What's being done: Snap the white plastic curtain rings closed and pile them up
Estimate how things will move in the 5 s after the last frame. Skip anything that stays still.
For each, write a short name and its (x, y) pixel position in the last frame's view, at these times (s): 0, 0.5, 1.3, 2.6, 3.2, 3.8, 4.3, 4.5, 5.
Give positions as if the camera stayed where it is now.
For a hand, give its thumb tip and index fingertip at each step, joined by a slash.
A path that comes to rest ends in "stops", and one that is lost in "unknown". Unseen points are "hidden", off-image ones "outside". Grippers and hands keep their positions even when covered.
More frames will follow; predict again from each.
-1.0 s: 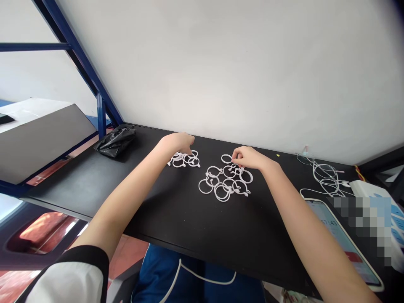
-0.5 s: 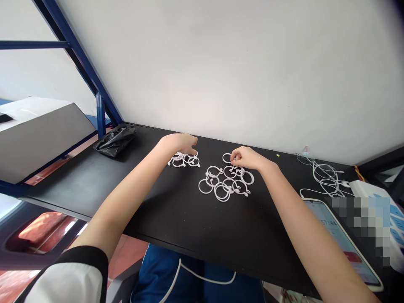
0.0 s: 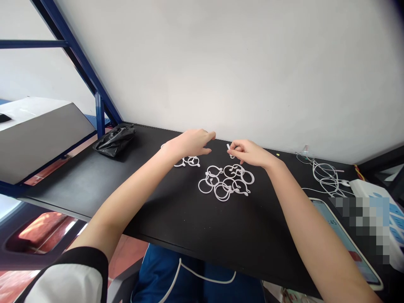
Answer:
left hand: (210, 150)/(213, 142) (223, 157)/(222, 144) (237, 162)/(225, 150) (227, 156)/(217, 151) (230, 158)/(221, 146) (244, 155)/(231, 146) (252, 158)/(239, 148) (257, 171)/(243, 147) (259, 173)/(244, 146)
right hand: (226, 153)/(231, 155) (229, 144)/(236, 154) (234, 151)/(241, 154) (230, 144)/(247, 153) (230, 146)/(238, 159) (236, 144)/(246, 161) (248, 157)/(249, 152) (248, 161)/(250, 152) (248, 162)/(255, 158)

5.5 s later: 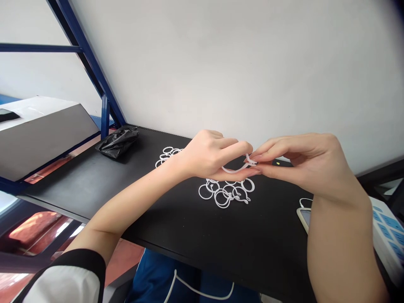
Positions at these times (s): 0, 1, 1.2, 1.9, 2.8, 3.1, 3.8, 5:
left hand: (259, 169)/(241, 159) (262, 174)/(244, 160) (261, 175)/(246, 159) (263, 181)/(247, 160) (261, 170)/(247, 161) (261, 168)/(248, 158) stops
right hand: (254, 169)/(257, 165) (259, 171)/(261, 175) (262, 168)/(266, 175) (264, 169)/(271, 176) (268, 167)/(271, 179) stops

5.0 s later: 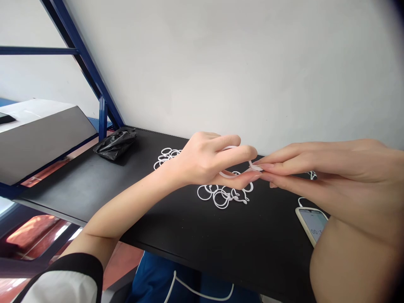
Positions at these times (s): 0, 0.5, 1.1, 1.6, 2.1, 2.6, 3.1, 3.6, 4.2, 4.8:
white plastic curtain ring: (235, 163) (236, 166) (236, 167) (235, 167) (235, 169) (238, 165) (228, 148) hidden hidden hidden
white plastic curtain ring: hidden hidden hidden hidden hidden hidden (213, 178) (213, 177) (211, 174) (216, 156)
left hand: (259, 169)/(245, 163) (263, 172)/(246, 168) (262, 172)/(246, 169) (260, 175)/(247, 168) (268, 198)/(247, 168) (254, 167)/(252, 152) (237, 157)/(233, 148) (193, 164)/(189, 159) (188, 168)/(192, 158) (223, 167)/(217, 156)
right hand: (266, 169)/(269, 181) (271, 173)/(270, 184) (273, 173)/(270, 184) (268, 175)/(270, 185) (261, 174)/(261, 182) (254, 157)/(257, 159) (240, 147)/(239, 150) (219, 176)/(215, 176) (224, 178)/(213, 176) (226, 159)/(218, 156)

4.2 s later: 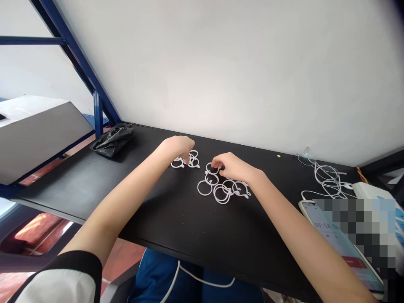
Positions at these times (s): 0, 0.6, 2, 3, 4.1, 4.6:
white plastic curtain ring: (211, 168) (215, 149) (229, 157) (238, 168) (233, 180) (232, 178)
left hand: (187, 164)/(191, 153) (223, 161)/(217, 150) (224, 169)/(248, 152) (268, 202)/(240, 169) (264, 206)/(234, 182) (266, 207)/(232, 180)
right hand: (225, 172)/(213, 171) (226, 153)/(218, 149) (245, 162)/(253, 177) (253, 172)/(268, 181) (246, 190)/(262, 196) (248, 190)/(260, 192)

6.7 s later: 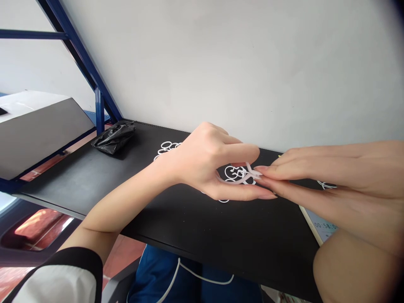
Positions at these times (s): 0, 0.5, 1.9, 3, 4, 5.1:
white plastic curtain ring: (234, 172) (234, 171) (236, 172) (237, 171) (244, 171) (244, 154)
left hand: (274, 199)/(227, 173) (270, 196)/(228, 175) (275, 204)/(228, 176) (277, 210)/(231, 175) (283, 217)/(244, 172) (256, 171)/(253, 147)
right hand: (269, 182)/(265, 190) (267, 181)/(265, 191) (268, 176)/(267, 188) (270, 174)/(267, 192) (282, 168)/(279, 185) (269, 159)/(272, 166)

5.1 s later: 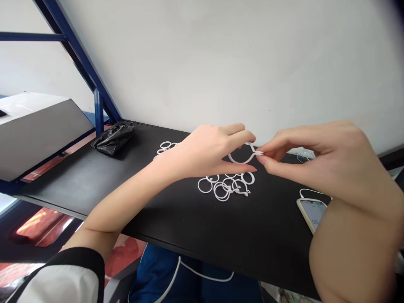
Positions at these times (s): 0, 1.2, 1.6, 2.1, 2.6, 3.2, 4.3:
white plastic curtain ring: (213, 178) (217, 173) (224, 157) (218, 158) (215, 160) (213, 161) (226, 164)
left hand: (253, 169)/(250, 147) (201, 155)/(201, 144) (210, 160)/(212, 147) (222, 174)/(215, 158) (219, 173)/(212, 161) (217, 171)/(211, 163) (226, 166)/(221, 161)
right hand: (265, 158)/(267, 165) (223, 171)/(218, 170) (229, 160)/(231, 159) (218, 165)/(230, 168) (220, 174)/(219, 176) (222, 167)/(218, 168) (233, 166)/(238, 175)

